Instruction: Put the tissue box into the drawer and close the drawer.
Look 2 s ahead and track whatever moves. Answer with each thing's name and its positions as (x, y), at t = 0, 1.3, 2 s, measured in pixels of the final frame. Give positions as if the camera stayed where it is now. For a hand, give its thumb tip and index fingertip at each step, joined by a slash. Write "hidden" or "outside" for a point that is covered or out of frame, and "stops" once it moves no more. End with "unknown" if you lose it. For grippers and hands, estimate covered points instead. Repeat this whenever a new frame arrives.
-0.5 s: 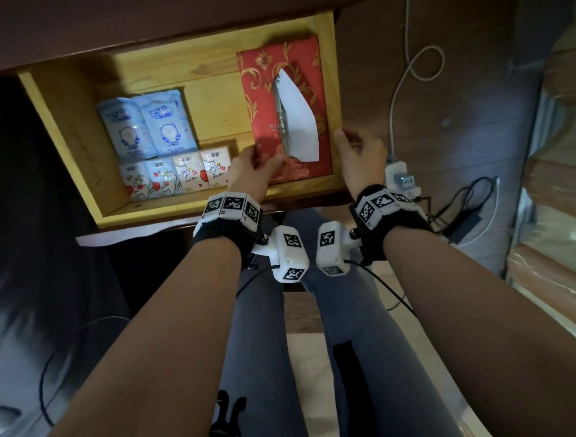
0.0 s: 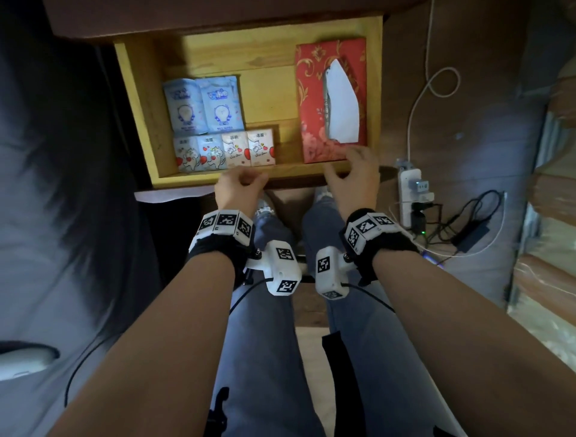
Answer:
yellow wooden drawer: (256, 108) (254, 68) hidden
left hand: (267, 171)/(263, 176) (234, 99)/(229, 108) (221, 43)/(218, 57)
right hand: (326, 164)/(333, 153) (301, 94)/(314, 99) (293, 36)/(307, 53)

